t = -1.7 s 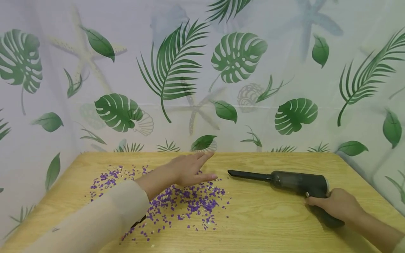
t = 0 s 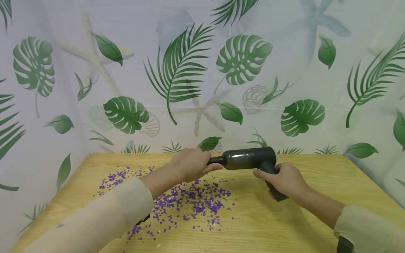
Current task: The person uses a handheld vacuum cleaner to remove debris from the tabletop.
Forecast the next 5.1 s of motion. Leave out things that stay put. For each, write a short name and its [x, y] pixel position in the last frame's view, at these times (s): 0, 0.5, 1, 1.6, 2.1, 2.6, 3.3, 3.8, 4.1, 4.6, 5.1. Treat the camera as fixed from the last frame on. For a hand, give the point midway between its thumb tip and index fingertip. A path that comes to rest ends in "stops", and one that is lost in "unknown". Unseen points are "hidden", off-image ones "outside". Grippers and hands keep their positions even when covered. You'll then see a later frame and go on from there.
black handheld vacuum cleaner: [242, 160] [257, 151] [285, 151] [287, 156] [281, 158] [286, 160] [285, 172] [284, 156] [273, 149] [252, 144] [235, 145]
left hand: [218, 164] [221, 157] [236, 164] [239, 171] [232, 177] [237, 182] [239, 206] [236, 175] unknown
right hand: [262, 174] [275, 161] [301, 160] [304, 165] [296, 166] [303, 168] [304, 180] [300, 165] [287, 157] [267, 152] [250, 153]

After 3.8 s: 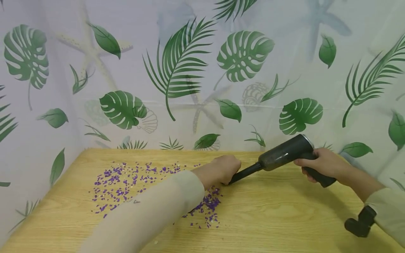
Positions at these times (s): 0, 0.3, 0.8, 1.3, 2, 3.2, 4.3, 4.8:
black handheld vacuum cleaner: [282, 155] [271, 147] [250, 142] [233, 143] [199, 142] [155, 138] [236, 141] [256, 144]
right hand: [298, 164] [285, 156] [265, 150] [248, 151] [216, 149] [176, 142] [252, 146] [271, 150]

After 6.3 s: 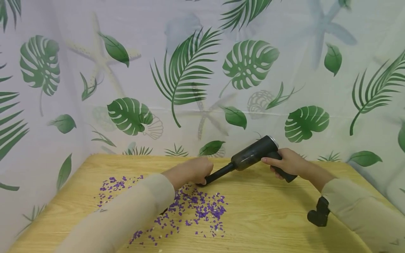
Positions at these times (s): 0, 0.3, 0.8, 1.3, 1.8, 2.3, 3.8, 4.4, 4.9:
black handheld vacuum cleaner: [251, 155] [243, 153] [226, 154] [235, 153] [273, 161] [272, 161] [268, 179] [284, 161] [281, 169]
left hand: [210, 177] [202, 175] [186, 173] [196, 175] [227, 180] [228, 184] [224, 213] [237, 190] [236, 200]
right hand: [267, 161] [259, 161] [242, 161] [252, 161] [290, 167] [289, 167] [287, 183] [300, 170] [298, 173]

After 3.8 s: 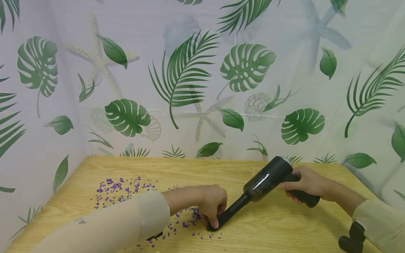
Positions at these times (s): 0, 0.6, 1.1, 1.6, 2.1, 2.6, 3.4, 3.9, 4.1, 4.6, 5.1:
black handheld vacuum cleaner: [265, 181] [281, 162] [277, 170] [272, 178] [263, 165] [249, 166] [224, 169] [208, 172] [200, 170] [175, 165] [152, 162]
left hand: [221, 214] [234, 192] [233, 201] [232, 207] [218, 186] [206, 183] [183, 177] [169, 175] [163, 174] [143, 173] [123, 175]
right hand: [283, 184] [297, 172] [295, 175] [291, 177] [279, 171] [265, 172] [239, 174] [225, 181] [217, 182] [191, 176] [172, 169]

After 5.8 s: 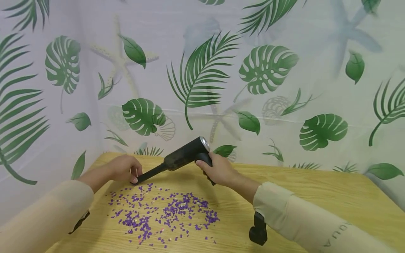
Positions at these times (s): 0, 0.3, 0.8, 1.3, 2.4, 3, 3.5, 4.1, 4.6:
black handheld vacuum cleaner: [183, 156] [197, 155] [224, 160] [261, 172] [270, 181] [268, 184] [266, 191] [262, 169] [257, 175]
left hand: [151, 175] [163, 174] [188, 178] [218, 190] [225, 201] [222, 209] [221, 226] [217, 183] [211, 193]
right hand: [207, 159] [220, 159] [247, 162] [282, 173] [293, 181] [292, 182] [290, 188] [285, 172] [280, 176]

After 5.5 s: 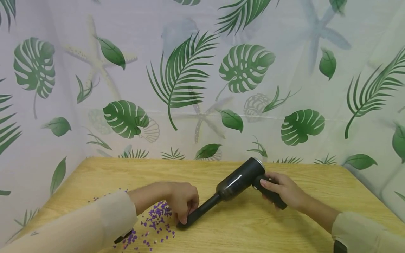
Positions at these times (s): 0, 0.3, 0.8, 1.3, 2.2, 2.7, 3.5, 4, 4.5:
black handheld vacuum cleaner: [237, 182] [242, 165] [236, 172] [231, 179] [225, 187] [223, 190] [231, 181] [230, 182] [223, 167]
right hand: [262, 177] [262, 167] [255, 174] [252, 181] [249, 185] [250, 183] [255, 178] [254, 175] [244, 167]

